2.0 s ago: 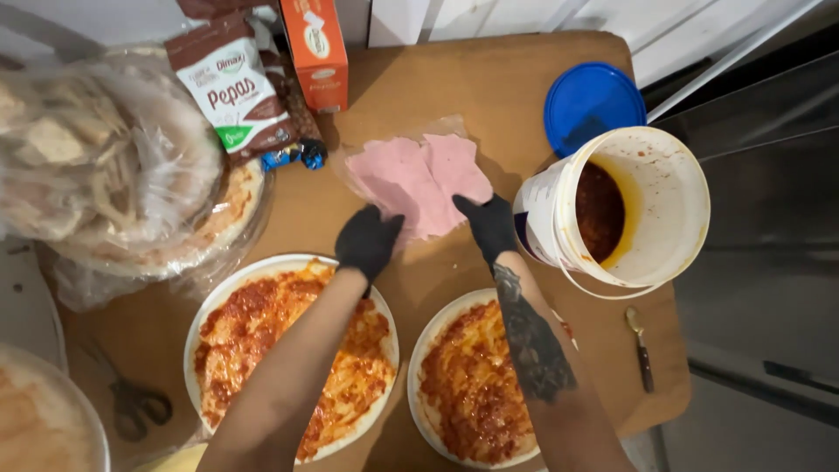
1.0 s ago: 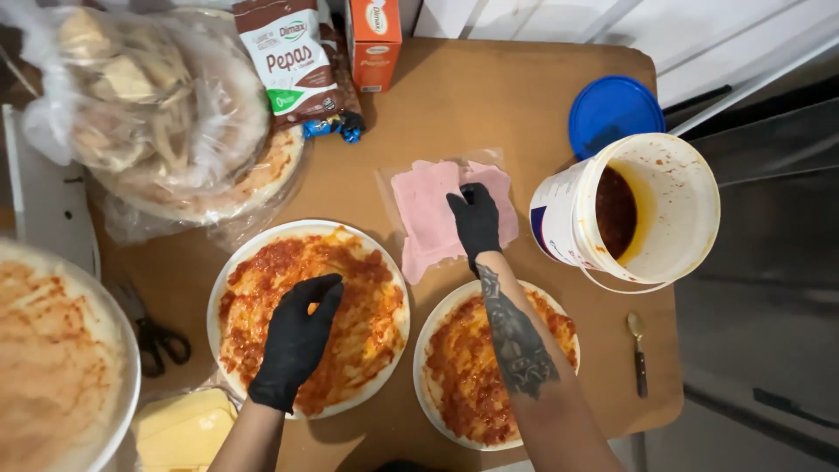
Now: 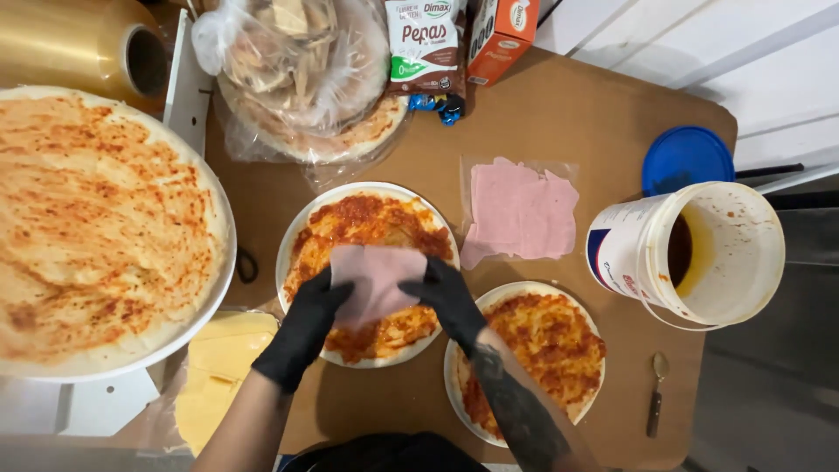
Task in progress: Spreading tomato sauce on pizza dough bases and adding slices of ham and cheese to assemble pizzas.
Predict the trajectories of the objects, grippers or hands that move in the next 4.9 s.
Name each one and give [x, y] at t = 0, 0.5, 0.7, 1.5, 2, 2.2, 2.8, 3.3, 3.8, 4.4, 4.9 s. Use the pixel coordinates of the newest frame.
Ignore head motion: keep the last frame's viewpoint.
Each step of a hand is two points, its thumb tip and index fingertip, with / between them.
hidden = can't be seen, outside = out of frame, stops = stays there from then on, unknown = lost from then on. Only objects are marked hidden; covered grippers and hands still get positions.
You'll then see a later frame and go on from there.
rectangular ham slice: [376, 282] [362, 238] stops
rectangular ham slice: hidden hidden hidden [552, 216] [544, 221] [548, 237] [407, 330] [353, 320] stops
rectangular ham slice: hidden hidden hidden hidden hidden hidden hidden hidden hidden [511, 198] [498, 211]
left hand: [352, 284]/[361, 268] [324, 260]/[274, 228] [336, 260]/[299, 227] [363, 261]/[336, 225] [374, 263]/[345, 228] [382, 273]/[355, 236] [353, 317]/[377, 306] [308, 322]/[269, 280] [379, 289]/[365, 251] [396, 273]/[386, 239] [388, 278]/[377, 245]
right hand: [400, 286]/[400, 262] [458, 215]/[484, 187] [541, 217]/[562, 206] [536, 211]/[544, 185] [551, 221]/[553, 206] [556, 244]/[556, 230] [431, 333]/[436, 318] [393, 334]/[405, 334] [527, 218]/[539, 210] [512, 199]/[523, 206] [494, 213]/[513, 206]

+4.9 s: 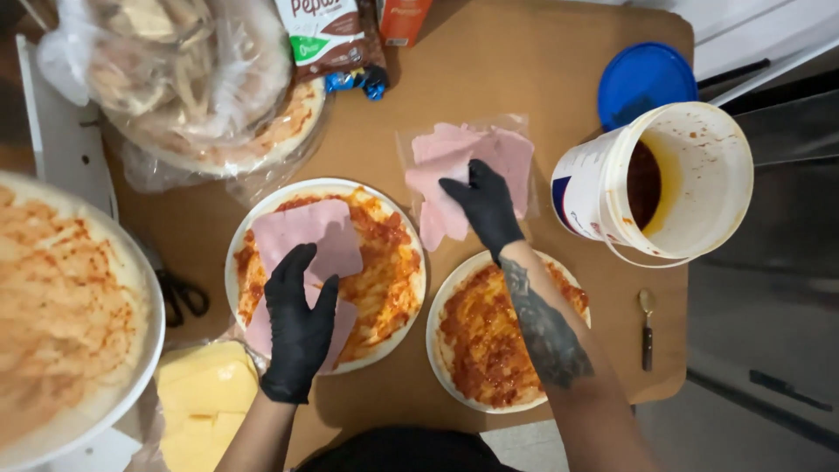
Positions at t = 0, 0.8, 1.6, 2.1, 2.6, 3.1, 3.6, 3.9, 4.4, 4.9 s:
rectangular ham slice: [442, 178] [373, 269] stops
torn ham piece: hidden hidden [472, 185] [491, 164] [529, 187] [482, 288] stops
torn ham piece: hidden hidden hidden hidden hidden hidden [501, 155] [505, 159] [532, 253] [493, 320]
left hand: [333, 278]/[311, 247] [324, 281]/[305, 253] [335, 275]/[323, 248] [330, 279]/[317, 252] [391, 284]/[367, 236] [447, 331]/[436, 289] [408, 319]/[402, 286] [404, 310]/[398, 276] [404, 328]/[400, 294] [402, 339]/[399, 306]
right hand: [436, 183]/[458, 169] [482, 214]/[495, 197] [472, 218]/[474, 198] [531, 176]/[524, 163] [545, 194]/[539, 182] [527, 262]/[533, 241] [506, 154]/[516, 135] [513, 151]/[522, 144] [537, 259]/[557, 246] [532, 304]/[551, 283]

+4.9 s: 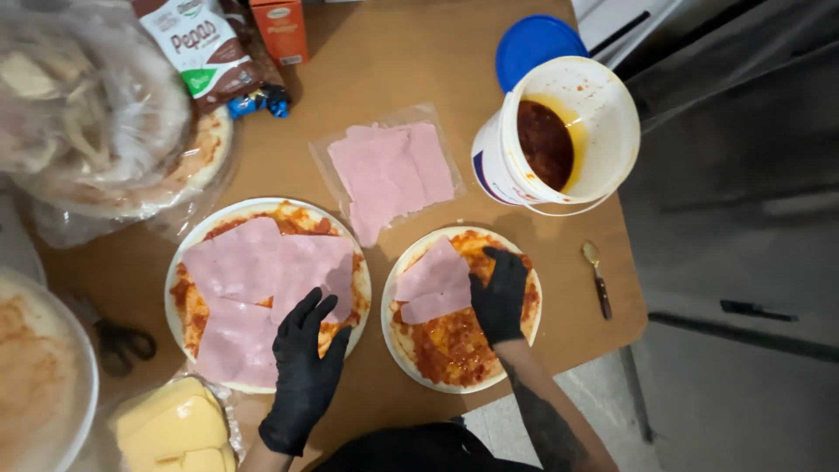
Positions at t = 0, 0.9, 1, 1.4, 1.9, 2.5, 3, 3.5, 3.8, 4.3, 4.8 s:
ham slice with a hole: hidden hidden hidden [382, 167] [387, 173] [456, 352] [459, 321] [466, 318] [463, 337] [469, 353] [467, 341]
left hand: [343, 327]/[333, 296] [321, 292]/[307, 264] [321, 290]/[306, 261] [319, 299]/[304, 271] [317, 305]/[301, 275] [361, 356]/[346, 328] [425, 349]/[427, 325] [439, 337]/[442, 339] [438, 362]/[437, 363] [458, 346]/[473, 317] [458, 327]/[475, 306]
right hand: [473, 271]/[485, 247] [378, 167]/[397, 145] [378, 175]/[401, 115] [390, 184]/[379, 159] [384, 188]/[377, 154] [477, 369]/[453, 346] [496, 337]/[494, 323] [482, 369]/[483, 361] [482, 389]/[478, 376] [485, 339]/[489, 329] [495, 342]/[508, 322]

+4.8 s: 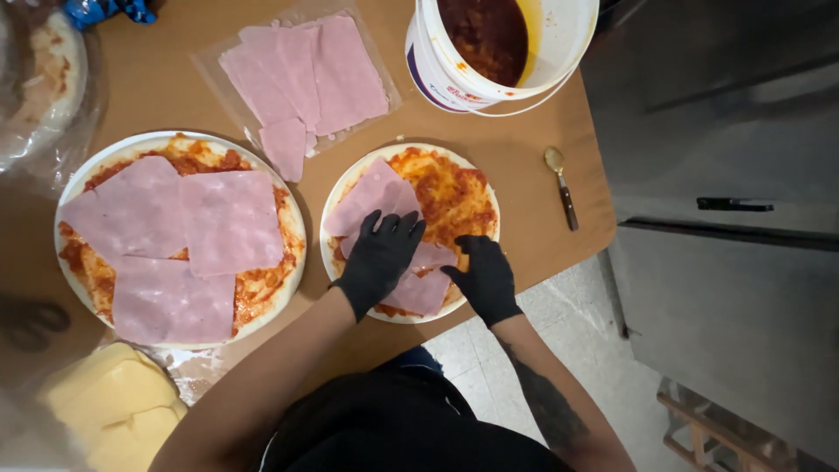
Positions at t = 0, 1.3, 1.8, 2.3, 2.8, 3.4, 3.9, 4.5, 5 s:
torn ham strip: hidden [300, 60] [354, 161] [474, 251] [445, 187] stops
small ham scrap: hidden hidden [301, 166] [347, 215] [433, 219] [476, 249] [469, 253] stops
left hand: [403, 256]/[418, 232] [294, 146]/[288, 128] [303, 172]/[288, 163] [359, 216]/[345, 210] [441, 220]/[430, 211] [459, 245]/[467, 233] [420, 256]/[417, 222] [253, 324]/[218, 309] outside
right hand: [443, 267]/[456, 245] [282, 51]/[282, 32] [374, 152]/[371, 135] [488, 249]/[491, 239] [452, 181]/[466, 145] [467, 266]/[488, 274] [469, 258]/[477, 243] [367, 244]/[342, 232] [174, 425]/[146, 413]

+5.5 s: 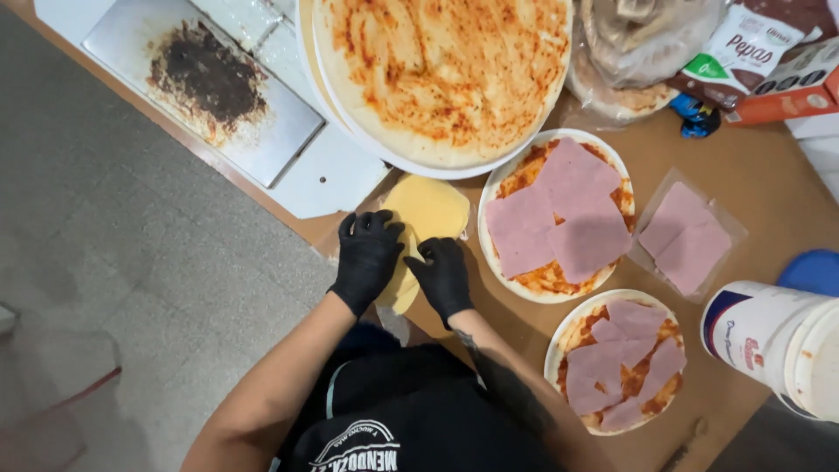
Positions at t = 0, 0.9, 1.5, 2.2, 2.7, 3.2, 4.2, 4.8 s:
yellow cheese slice: [404, 256] [486, 306] [536, 264] stops
yellow cheese slice: hidden hidden hidden hidden [412, 228] [468, 269] [540, 182] [540, 182]
left hand: [400, 245]/[399, 227] [470, 256]/[465, 250] [538, 245]/[554, 224] [369, 250]/[366, 227] [378, 241]/[374, 219] [456, 269]/[459, 260] [386, 234]/[378, 210] [391, 265]/[397, 215]
right hand: [403, 260]/[421, 252] [514, 310]/[522, 296] [544, 273]/[573, 267] [428, 272]/[439, 249] [432, 223]/[444, 215] [472, 281]/[484, 250] [443, 238]/[450, 215] [401, 267]/[411, 249]

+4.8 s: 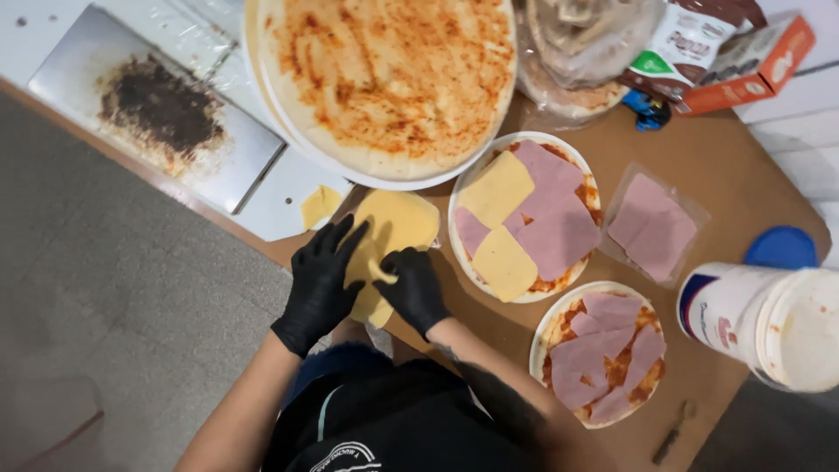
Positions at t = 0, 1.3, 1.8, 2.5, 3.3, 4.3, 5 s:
yellow cheese slice: [376, 265] [558, 185] stops
yellow cheese slice: hidden hidden hidden [367, 274] [456, 273] [570, 247] [570, 247]
left hand: [361, 284]/[362, 234] [550, 184]/[565, 152] [365, 269]/[367, 250] [351, 260]/[349, 232] [465, 252]/[467, 221] [431, 228]/[438, 201] [354, 259]/[342, 240]
right hand: [373, 284]/[382, 266] [582, 203]/[631, 188] [404, 277]/[409, 253] [381, 284]/[390, 252] [475, 289]/[477, 285] [509, 289]/[511, 276] [384, 285]/[387, 252]

